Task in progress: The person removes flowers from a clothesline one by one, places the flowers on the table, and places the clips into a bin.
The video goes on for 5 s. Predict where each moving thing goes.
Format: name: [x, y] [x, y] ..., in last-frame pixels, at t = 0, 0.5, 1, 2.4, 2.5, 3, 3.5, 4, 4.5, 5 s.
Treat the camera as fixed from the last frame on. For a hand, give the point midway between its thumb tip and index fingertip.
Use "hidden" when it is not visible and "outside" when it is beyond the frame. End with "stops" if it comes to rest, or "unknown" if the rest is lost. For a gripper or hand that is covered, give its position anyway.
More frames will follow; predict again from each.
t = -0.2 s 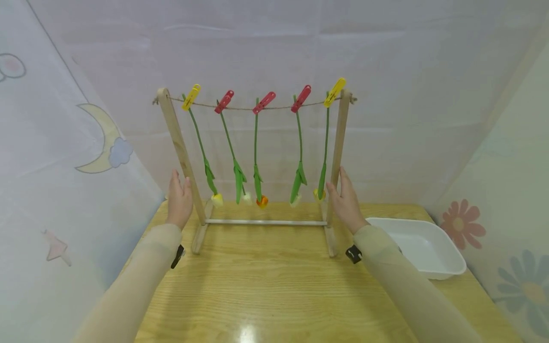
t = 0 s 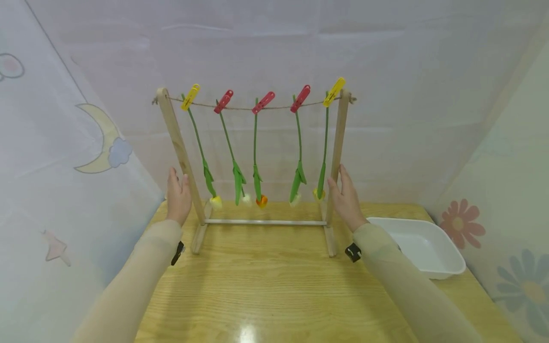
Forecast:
left hand: [181, 169] [182, 163] [184, 158] [191, 163] stops
right hand: [342, 170] [344, 163] [345, 156] [338, 161] stops

